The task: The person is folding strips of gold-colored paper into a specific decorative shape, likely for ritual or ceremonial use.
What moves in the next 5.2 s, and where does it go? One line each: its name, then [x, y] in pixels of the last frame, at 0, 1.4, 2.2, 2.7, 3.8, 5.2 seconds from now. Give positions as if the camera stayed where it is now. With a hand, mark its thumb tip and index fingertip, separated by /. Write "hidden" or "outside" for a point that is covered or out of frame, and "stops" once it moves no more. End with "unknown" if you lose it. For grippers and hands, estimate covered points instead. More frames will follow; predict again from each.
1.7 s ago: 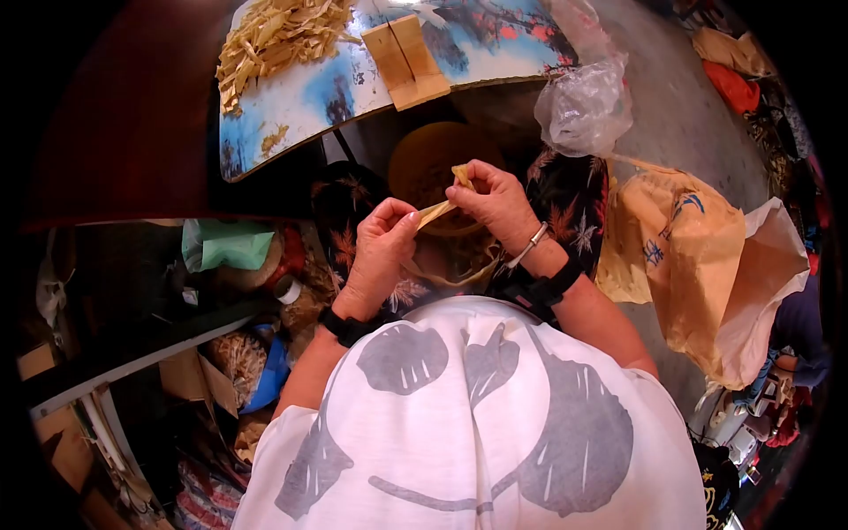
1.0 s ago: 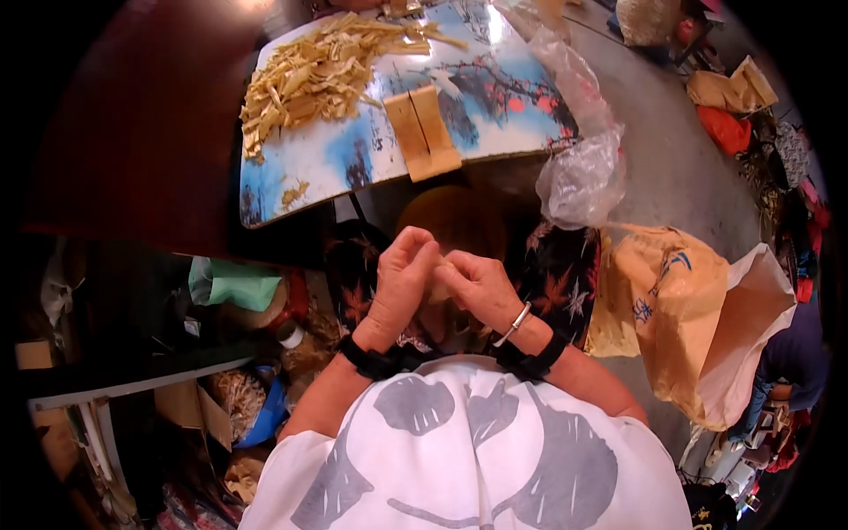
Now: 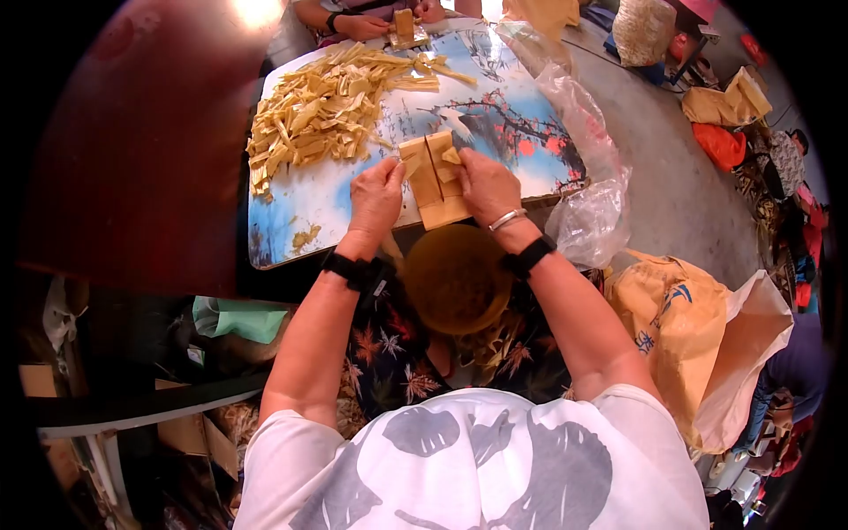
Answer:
pale gold strip with knotted end: [427, 159] [469, 324] [460, 314] [442, 296] [449, 190] [457, 332]
left hand: [401, 164]/[399, 171] [457, 322]/[472, 304] [453, 318]/[452, 319] [454, 313]/[456, 302] [417, 205]/[416, 207] [453, 330]/[457, 321]
right hand: [456, 166]/[466, 164] [469, 303]/[467, 305] [466, 308]/[456, 316] [461, 316]/[463, 315] [472, 178]/[464, 181] [464, 340]/[466, 331]

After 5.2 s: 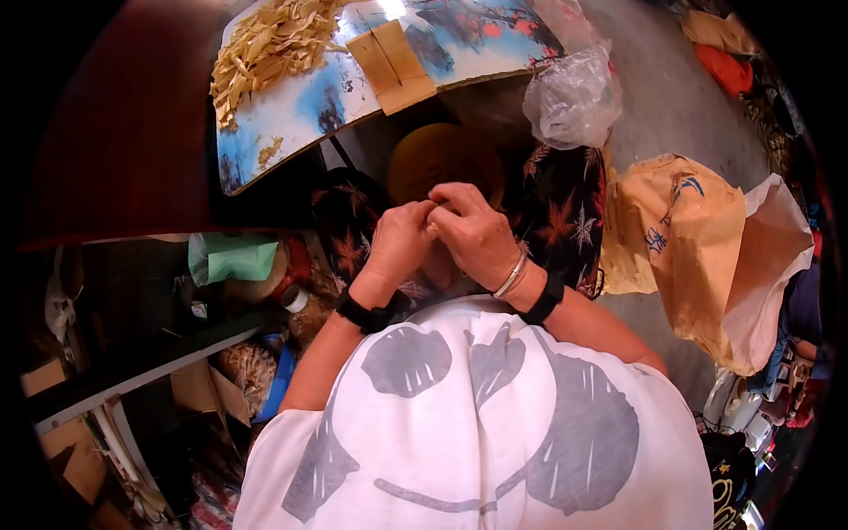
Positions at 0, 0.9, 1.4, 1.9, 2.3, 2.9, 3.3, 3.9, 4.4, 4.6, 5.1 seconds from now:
pale gold strip with knotted end: [433, 219] [440, 214] [436, 203] [438, 205] [426, 202] [428, 206] [424, 215] [453, 195] [429, 196] [423, 219] [396, 76]
left hand: [431, 220]/[436, 211] [434, 213]/[434, 206] [430, 208]/[428, 203] [431, 203]/[434, 209] [409, 193]/[412, 198] [419, 200]/[418, 205] [414, 200]/[414, 200] [437, 216]/[440, 218] [433, 193]/[432, 191] [418, 182]/[419, 181] [373, 80]/[377, 86]
right hand: [438, 223]/[438, 213] [440, 211]/[442, 211] [441, 199]/[436, 201] [434, 223]/[445, 200] [436, 206]/[444, 200] [424, 215]/[433, 200] [433, 227]/[440, 212] [435, 210]/[442, 206] [424, 211]/[428, 203] [422, 202]/[425, 217] [396, 69]/[400, 74]

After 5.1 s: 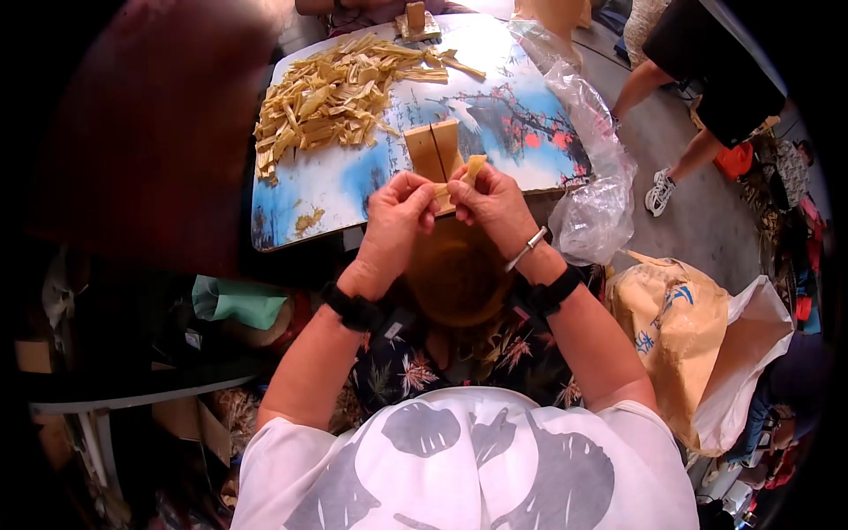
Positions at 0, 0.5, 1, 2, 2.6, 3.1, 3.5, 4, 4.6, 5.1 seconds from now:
pale gold strip with knotted end: [450, 185] [447, 153] [487, 181] hidden hidden hidden hidden hidden hidden hidden
long pale gold strips: hidden hidden hidden hidden hidden [619, 311] [640, 364] [621, 396] [630, 346] [625, 331]
left hand: [430, 185]/[432, 191] [434, 150]/[433, 150] [333, 124]/[334, 109] [470, 331]/[476, 322] [468, 356]/[471, 346] [492, 299]/[496, 294] [596, 302]/[590, 344] [637, 352]/[654, 355] [672, 293]/[667, 288] [629, 316]/[632, 306]
right hand: [453, 180]/[454, 184] [445, 154]/[449, 149] [490, 185]/[476, 183] [612, 336]/[606, 334] [564, 317]/[571, 308] [625, 312]/[621, 308] [608, 403]/[610, 386] [631, 380]/[668, 356] [572, 369]/[573, 366] [601, 362]/[602, 352]

